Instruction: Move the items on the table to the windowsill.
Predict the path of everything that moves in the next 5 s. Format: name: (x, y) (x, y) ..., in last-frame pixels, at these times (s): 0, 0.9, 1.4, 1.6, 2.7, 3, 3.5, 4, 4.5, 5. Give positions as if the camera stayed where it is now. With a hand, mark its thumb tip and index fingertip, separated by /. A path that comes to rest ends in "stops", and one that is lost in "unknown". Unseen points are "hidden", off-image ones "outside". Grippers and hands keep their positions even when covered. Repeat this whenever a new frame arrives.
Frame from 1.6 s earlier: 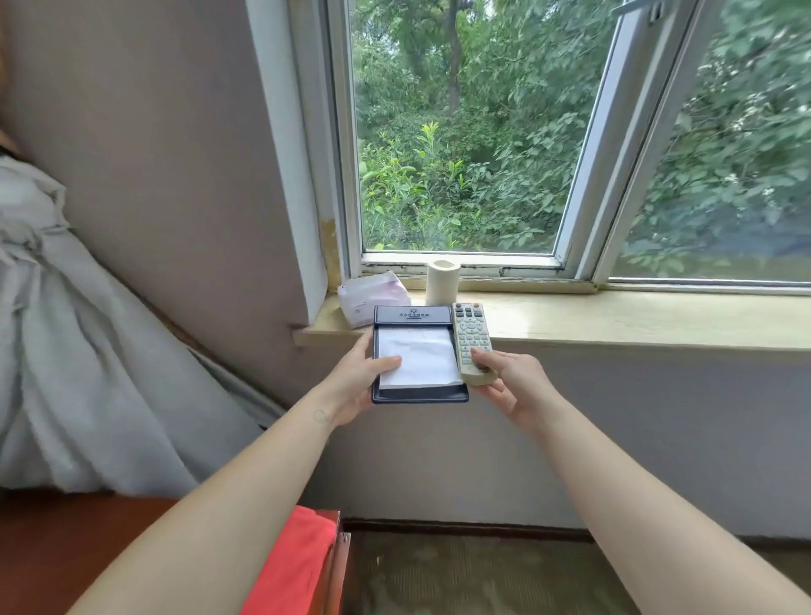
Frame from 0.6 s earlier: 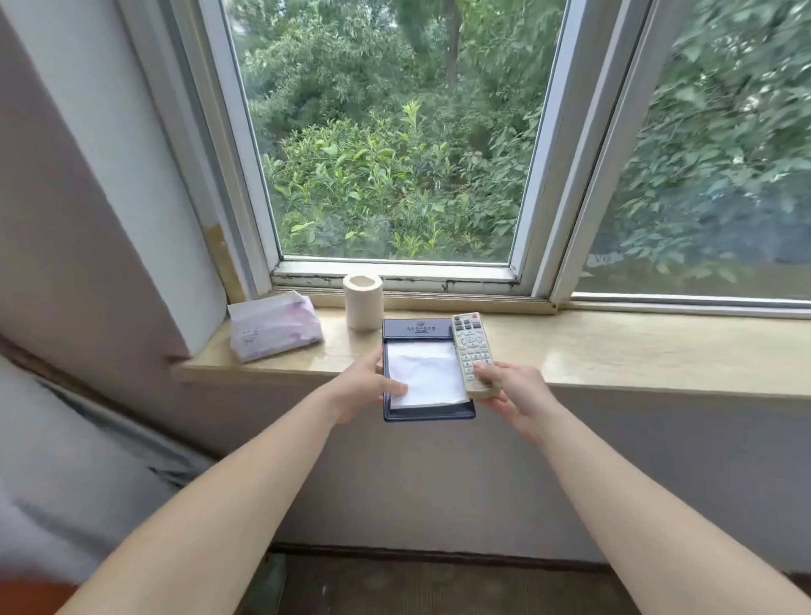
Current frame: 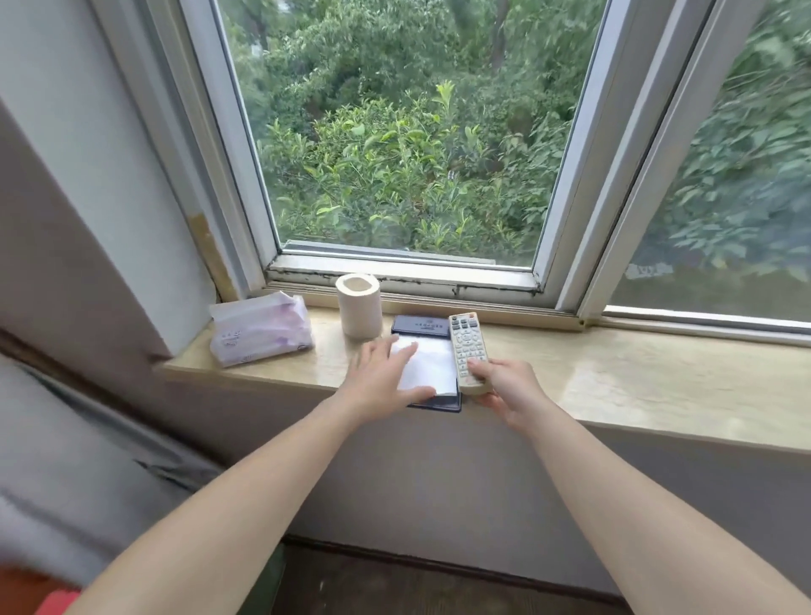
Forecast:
left hand: (431, 388)/(413, 345) (433, 397)/(427, 362) (395, 393)/(395, 345) (338, 390)/(337, 346) outside outside unknown
right hand: (467, 369)/(464, 367) (478, 368)/(483, 369) (431, 363)/(431, 338) (364, 374)/(359, 349) outside outside outside outside outside unknown

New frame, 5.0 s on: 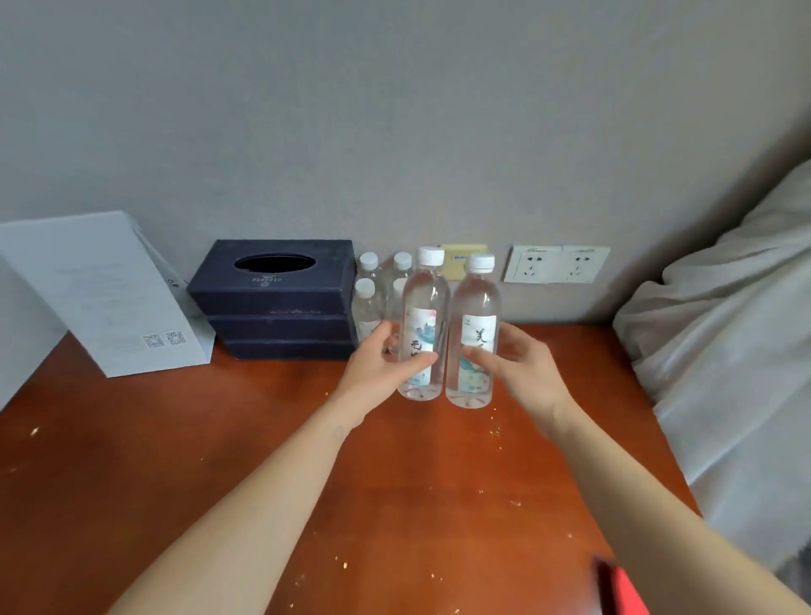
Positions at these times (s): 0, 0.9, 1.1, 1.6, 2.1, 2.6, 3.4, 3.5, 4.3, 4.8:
clear water bottle with white cap: (423, 326) outside outside hidden hidden hidden hidden hidden hidden hidden
clear water bottle with white cap: (473, 332) outside outside hidden hidden hidden hidden hidden hidden hidden
left hand: (437, 354)/(422, 327) outside/(740, 511) outside unknown
right hand: (467, 351)/(472, 330) outside outside unknown

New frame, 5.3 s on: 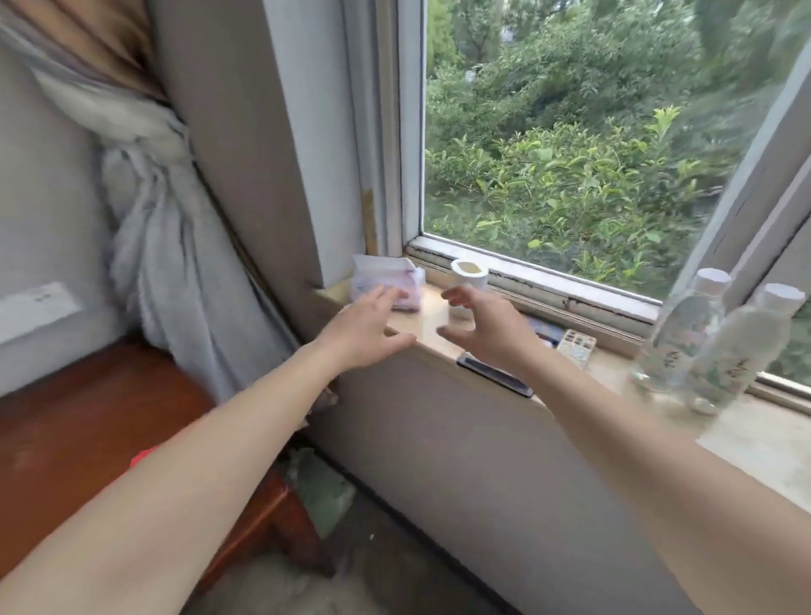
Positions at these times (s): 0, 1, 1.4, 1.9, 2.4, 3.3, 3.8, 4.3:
left hand: (415, 335)/(407, 295) outside outside outside outside outside outside outside
right hand: (439, 330)/(444, 296) outside outside outside outside outside outside outside

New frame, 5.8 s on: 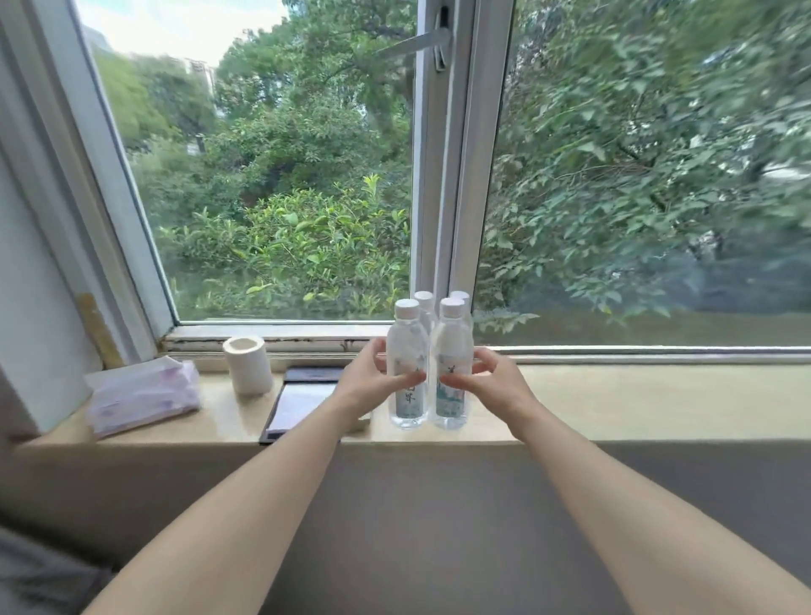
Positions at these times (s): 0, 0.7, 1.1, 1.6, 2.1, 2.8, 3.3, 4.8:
clear water bottle with white cap: (407, 364) (433, 354) (433, 358) (433, 336) stops
clear water bottle with white cap: (450, 364) (467, 354) (469, 358) (476, 337) stops
left hand: (428, 373)/(403, 345) (440, 374)/(416, 350) (437, 396)/(399, 368) (352, 432)/(330, 381) outside unknown
right hand: (440, 379)/(449, 359) (453, 376)/(465, 353) (456, 385)/(476, 366) (373, 433)/(383, 412) outside unknown

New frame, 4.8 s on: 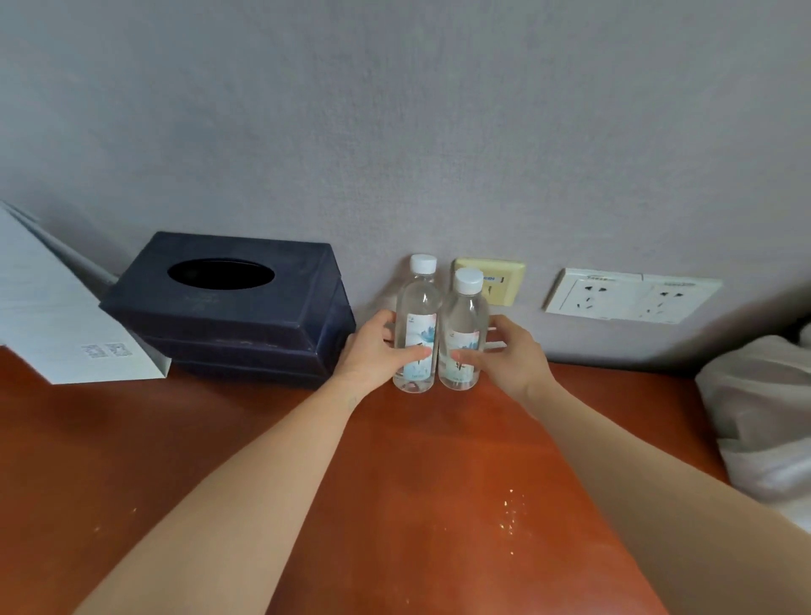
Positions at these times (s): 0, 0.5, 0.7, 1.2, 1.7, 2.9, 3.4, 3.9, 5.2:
clear water bottle with white cap: (417, 325) (529, 378) (722, 518) hidden hidden hidden hidden hidden hidden
clear water bottle with white cap: (463, 330) (656, 430) outside hidden hidden hidden hidden hidden hidden
left hand: (429, 350)/(409, 324) (561, 435)/(519, 370) outside/(701, 510) unknown
right hand: (455, 352)/(472, 326) (622, 439)/(626, 397) outside unknown

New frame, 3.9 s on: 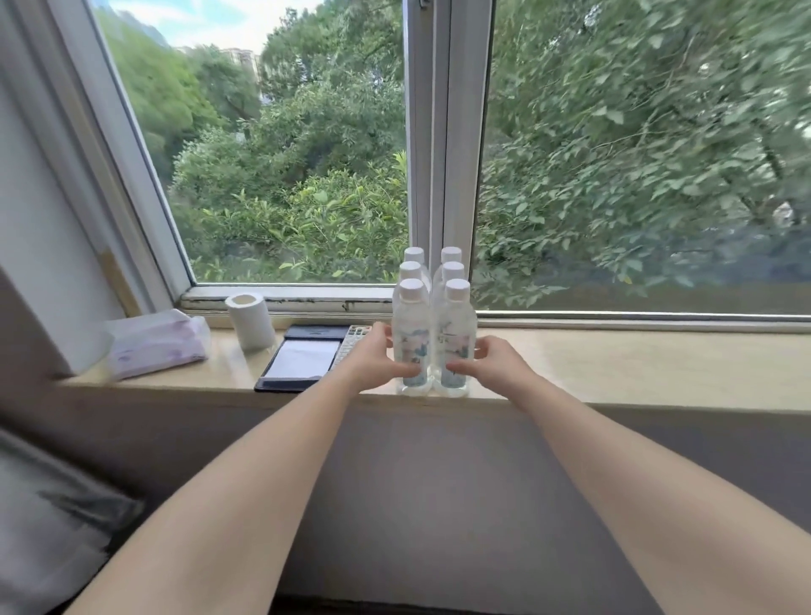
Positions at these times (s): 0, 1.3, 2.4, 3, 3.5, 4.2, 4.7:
right hand: (446, 364)/(460, 355) outside unknown

